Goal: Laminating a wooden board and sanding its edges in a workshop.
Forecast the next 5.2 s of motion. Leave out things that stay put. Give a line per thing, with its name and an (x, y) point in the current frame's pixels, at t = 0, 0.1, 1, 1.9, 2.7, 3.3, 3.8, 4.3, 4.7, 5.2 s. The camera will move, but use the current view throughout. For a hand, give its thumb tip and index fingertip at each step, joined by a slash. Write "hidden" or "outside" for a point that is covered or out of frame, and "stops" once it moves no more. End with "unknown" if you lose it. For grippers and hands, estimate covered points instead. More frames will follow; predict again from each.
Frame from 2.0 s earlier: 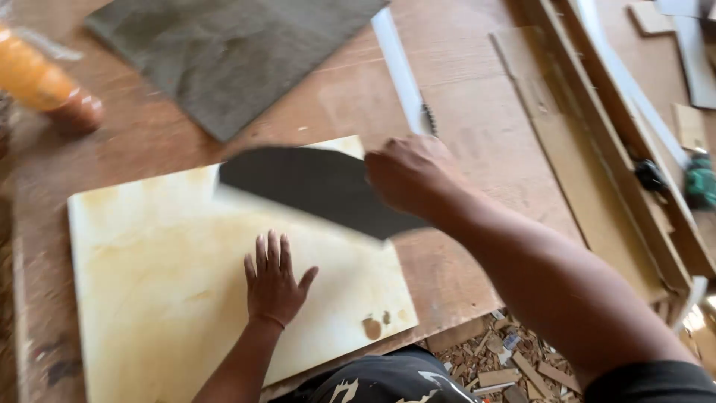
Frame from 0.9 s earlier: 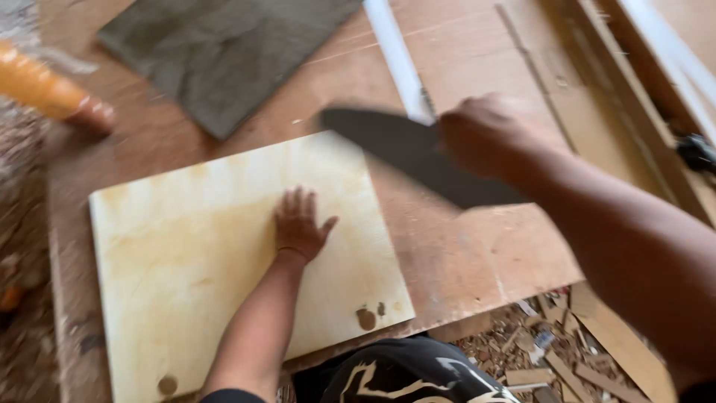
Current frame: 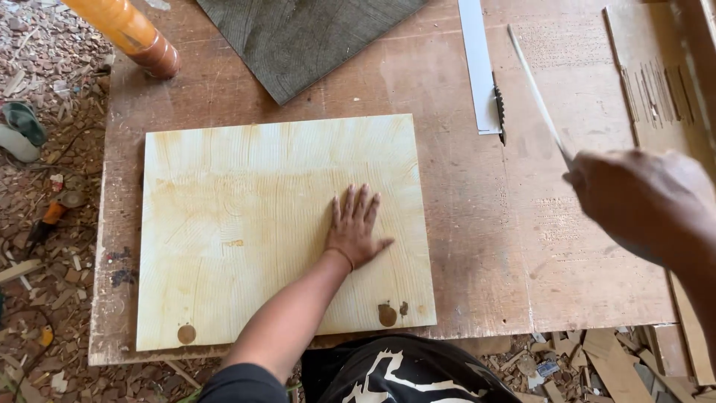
dark grey laminate offcut with a curved edge: (554, 129) (508, 203) (497, 148) hidden (435, 78) (262, 263) (333, 169) (384, 58) outside (335, 20)
laminate sheet with white face and grey back: (302, 28) (302, 28) (302, 28) (302, 28) (302, 28) (302, 28) (302, 28) (302, 28) (302, 28) (250, 8)
left hand: (393, 239)/(376, 196) (392, 252)/(376, 204) (320, 160)/(285, 139) (321, 226)/(277, 207) (308, 302)/(293, 285) (240, 277)/(259, 293) (246, 285)/(257, 288) (236, 248)/(245, 242) (275, 159)/(282, 156) (312, 90)/(296, 100)
right hand: (575, 177)/(598, 195) (563, 209)/(588, 213) (551, 192)/(560, 196) unknown

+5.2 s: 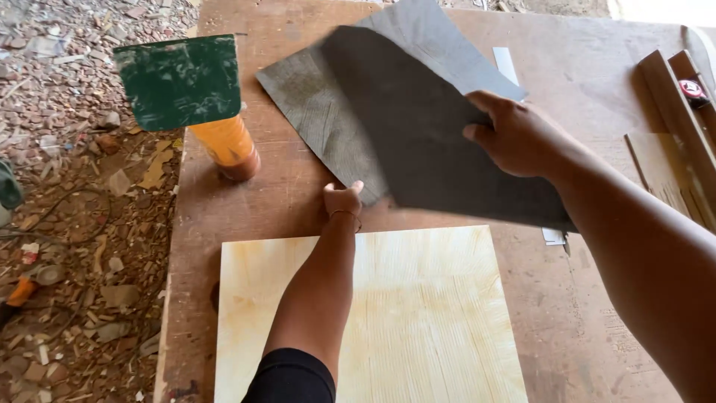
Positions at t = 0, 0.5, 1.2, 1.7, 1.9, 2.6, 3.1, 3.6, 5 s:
dark grey laminate offcut with a curved edge: (431, 140) (526, 123) (488, 139) (584, 150) (438, 164) (520, 153) (427, 170) (454, 141) (546, 153)
laminate sheet with white face and grey back: (336, 112) (380, 133) (364, 152) (416, 142) (334, 141) (413, 134) (335, 144) (382, 152) (446, 138)
left hand: (363, 181)/(337, 184) (368, 230)/(354, 195) (345, 247)/(334, 212) (350, 243)/(339, 209) (351, 245)/(339, 210) (353, 239)/(343, 202) (351, 237)/(341, 201) (355, 235)/(348, 197) (357, 233)/(348, 199)
right hand: (473, 125)/(477, 89) (584, 122)/(596, 89) (535, 157)/(544, 117) (511, 174)/(514, 137) (514, 162)/(518, 127) (528, 158)/(532, 124) (505, 167)/(510, 127) (507, 165)/(509, 124) (518, 155)/(521, 121)

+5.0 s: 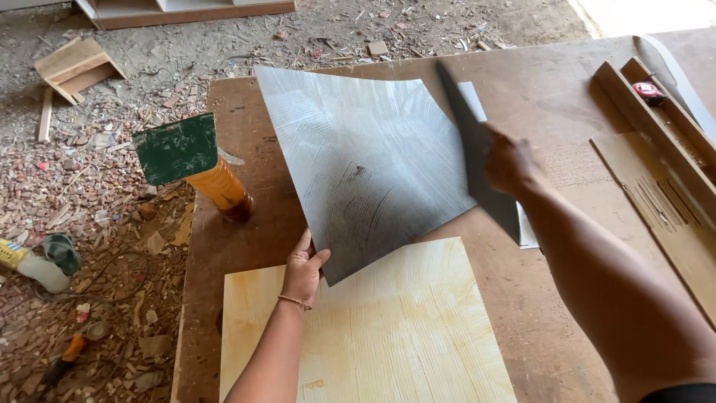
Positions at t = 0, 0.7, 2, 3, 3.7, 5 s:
dark grey laminate offcut with a curved edge: (479, 157) (451, 167) (431, 208) (438, 325) outside (286, 310)
laminate sheet with white face and grey back: (369, 157) (352, 161) (326, 189) (344, 223) stops
left hand: (328, 250)/(319, 221) (324, 246)/(310, 220) (310, 239)/(285, 220) (335, 382)/(301, 345) outside/(274, 400) outside
right hand: (454, 162)/(453, 133) (456, 156)/(453, 132) (461, 206)/(459, 174) (466, 323)/(456, 288) outside/(389, 371) (314, 372)/(317, 341)

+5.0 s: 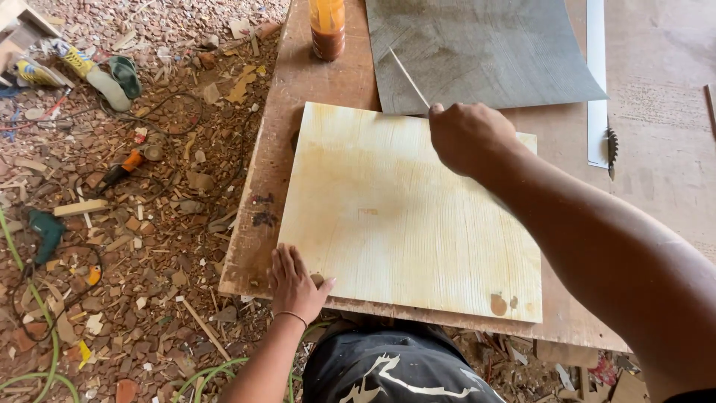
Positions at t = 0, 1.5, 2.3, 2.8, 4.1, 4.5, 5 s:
dark grey laminate offcut with a curved edge: (416, 90) (445, 164) (614, 178) (597, 187) (603, 147) (652, 158) (623, 173)
left hand: (335, 278)/(290, 243) (364, 179)/(343, 142) (434, 218)/(410, 181) (453, 266)/(451, 227) (436, 303)/(444, 264) (445, 279)/(451, 237) (445, 298)/(455, 259)
right hand: (425, 145)/(425, 132) (456, 167)/(453, 144) (618, 184)/(629, 183) (609, 205)/(617, 210) (616, 187)/(610, 177) (569, 214)/(551, 190) (569, 214)/(562, 192)

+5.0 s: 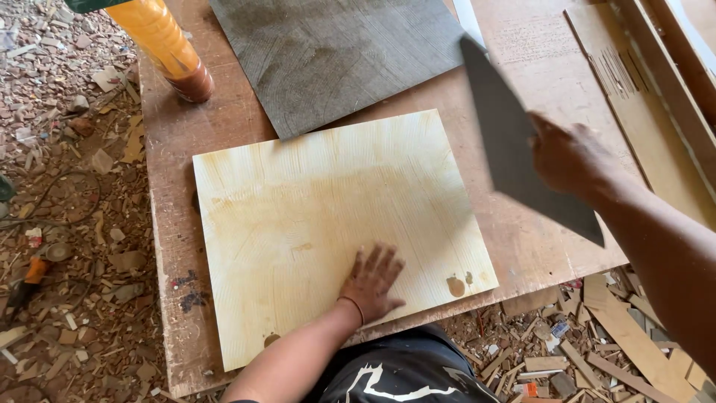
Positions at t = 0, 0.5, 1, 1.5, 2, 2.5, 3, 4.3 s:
dark grey laminate offcut with a curved edge: (512, 146) (535, 162) (542, 191) (482, 169) stops
laminate sheet with white face and grey back: (330, 54) (330, 54) (363, 20) (374, 13) (466, 54) (387, 281) (253, 263) (336, 254)
left hand: (404, 303)/(401, 260) (414, 279)/(407, 242) (372, 134)/(360, 114) (337, 84)/(338, 83) outside (336, 184)/(273, 141) outside (266, 339)/(257, 343)
right hand: (479, 199)/(469, 175) (573, 178)/(588, 158) (576, 212)/(590, 208) (502, 141)/(516, 108) (452, 10)/outside (334, 154)/(307, 133) (442, 117)/(504, 51) (332, 108)/(301, 64)

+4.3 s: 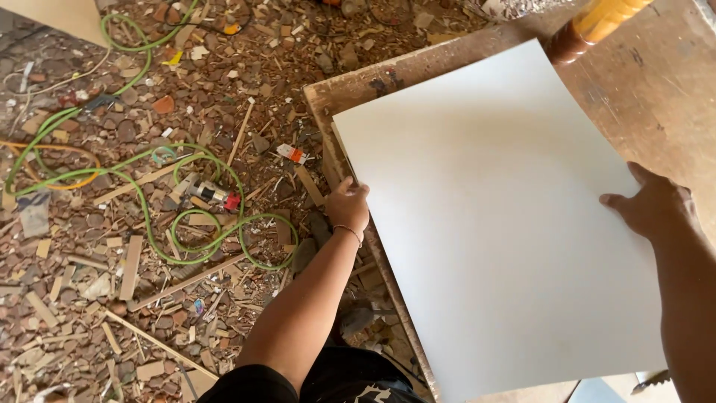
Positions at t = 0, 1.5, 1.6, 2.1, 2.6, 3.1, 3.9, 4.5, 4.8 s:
laminate sheet with white face and grey back: (498, 224) (497, 222) (496, 221) (496, 218) (492, 212) (498, 195) (496, 196) (493, 210) (486, 211)
left hand: (364, 186)/(355, 180) (359, 187)/(354, 181) (359, 187)/(356, 182) (361, 187)/(353, 179) (378, 230)/(370, 214) (388, 218)/(373, 200) (459, 314)/(419, 288) (415, 242)/(399, 240) (390, 189)/(380, 190)
right hand: (603, 199)/(638, 161) (586, 189)/(617, 155) (585, 189)/(615, 154) (580, 187)/(608, 153) (582, 187)/(610, 153) (584, 184)/(613, 152) (571, 188)/(594, 170) (565, 193)/(587, 176) (565, 195)/(584, 182)

